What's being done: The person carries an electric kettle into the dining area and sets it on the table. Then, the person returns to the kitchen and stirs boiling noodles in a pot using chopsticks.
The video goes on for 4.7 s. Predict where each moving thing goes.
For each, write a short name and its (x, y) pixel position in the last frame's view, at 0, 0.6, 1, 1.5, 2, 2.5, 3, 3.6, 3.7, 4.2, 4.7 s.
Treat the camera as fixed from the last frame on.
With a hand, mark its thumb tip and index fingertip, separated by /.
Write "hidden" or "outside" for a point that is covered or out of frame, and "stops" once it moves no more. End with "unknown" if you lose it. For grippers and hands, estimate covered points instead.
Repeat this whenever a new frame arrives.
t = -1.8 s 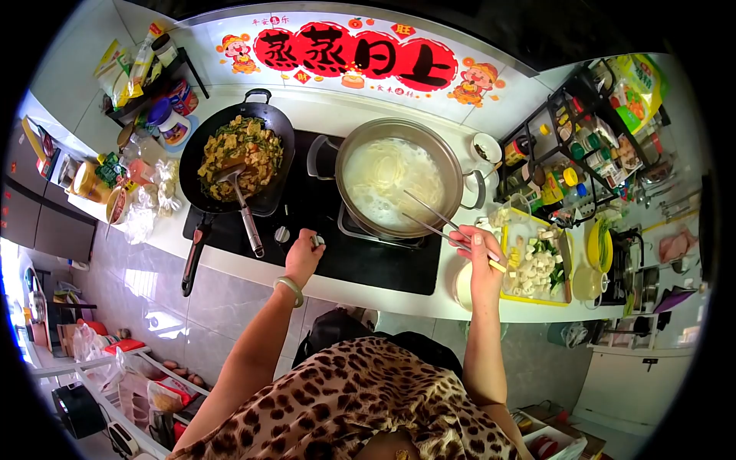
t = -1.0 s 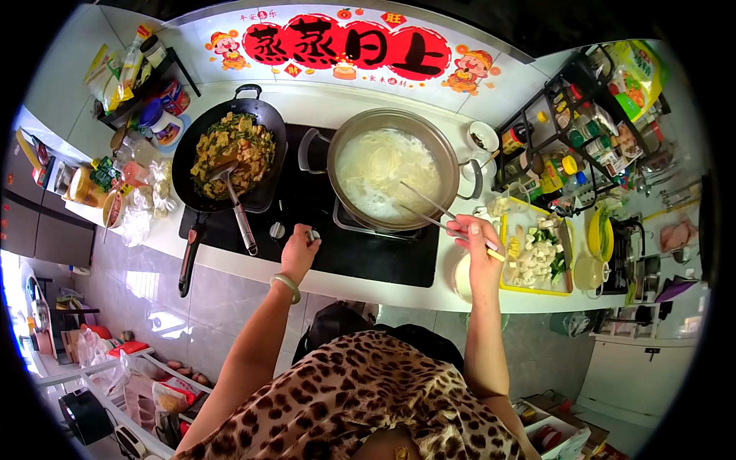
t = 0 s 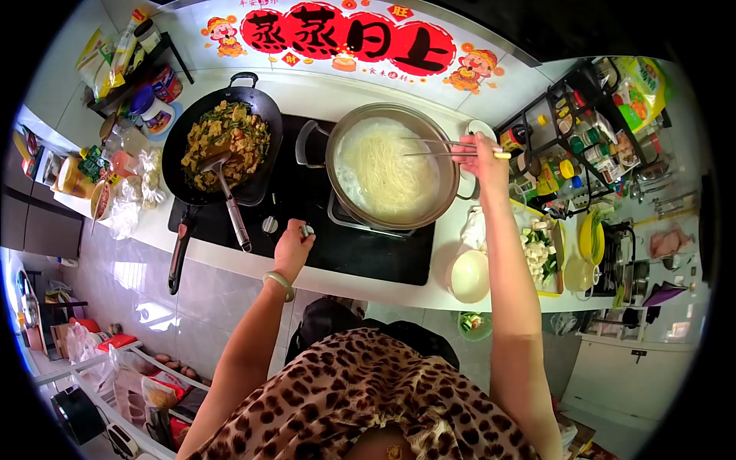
long metal chopsticks with yellow ends: (453, 148) (437, 177) (426, 172) (428, 178) (422, 166) (404, 196) (431, 180) (410, 173) (411, 173) (386, 204) (423, 214)
right hand: (476, 133)/(461, 142) (440, 150)/(433, 171) (434, 159)/(423, 165) (427, 187)/(426, 180) (425, 147)/(413, 158) (401, 189)/(395, 187) (431, 183)/(432, 179) (414, 151)/(400, 167) (423, 153)/(407, 165) (386, 203)/(386, 199) (423, 211)/(421, 204)

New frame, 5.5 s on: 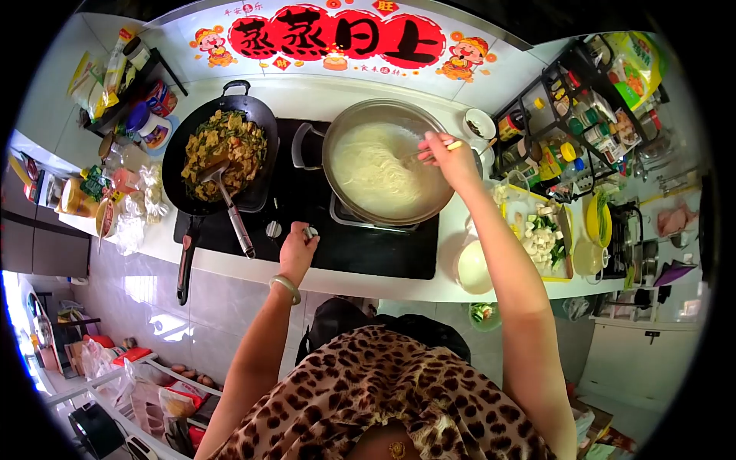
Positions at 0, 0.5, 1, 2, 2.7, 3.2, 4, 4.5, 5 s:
long metal chopsticks with yellow ends: (427, 154) (426, 156) (442, 176) (412, 195) (423, 215) (459, 158) (421, 180) (419, 173) (479, 171)
right hand: (425, 135)/(421, 148) (430, 144)/(419, 151) (441, 171)/(444, 170) (408, 194)/(403, 197) (431, 209)/(424, 207) (459, 150)/(453, 155) (422, 165)/(416, 175) (426, 168)/(425, 171) (499, 156)/(483, 160)

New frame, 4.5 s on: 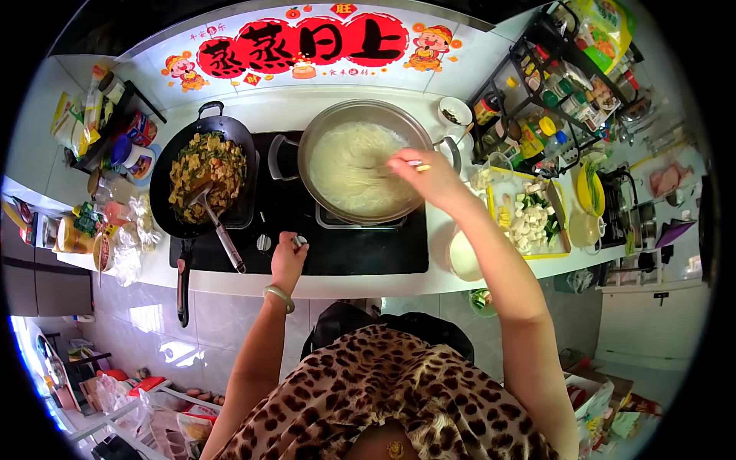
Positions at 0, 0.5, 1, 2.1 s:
long metal chopsticks with yellow ends: (392, 168) (452, 157) (454, 164) (442, 163)
left hand: (306, 246)/(294, 237) (307, 245)/(293, 237) (306, 246)/(293, 236) (271, 154)/(276, 152)
right hand: (398, 162)/(399, 165) (470, 140)/(455, 145) (473, 149)/(460, 155) (484, 146)/(463, 147)

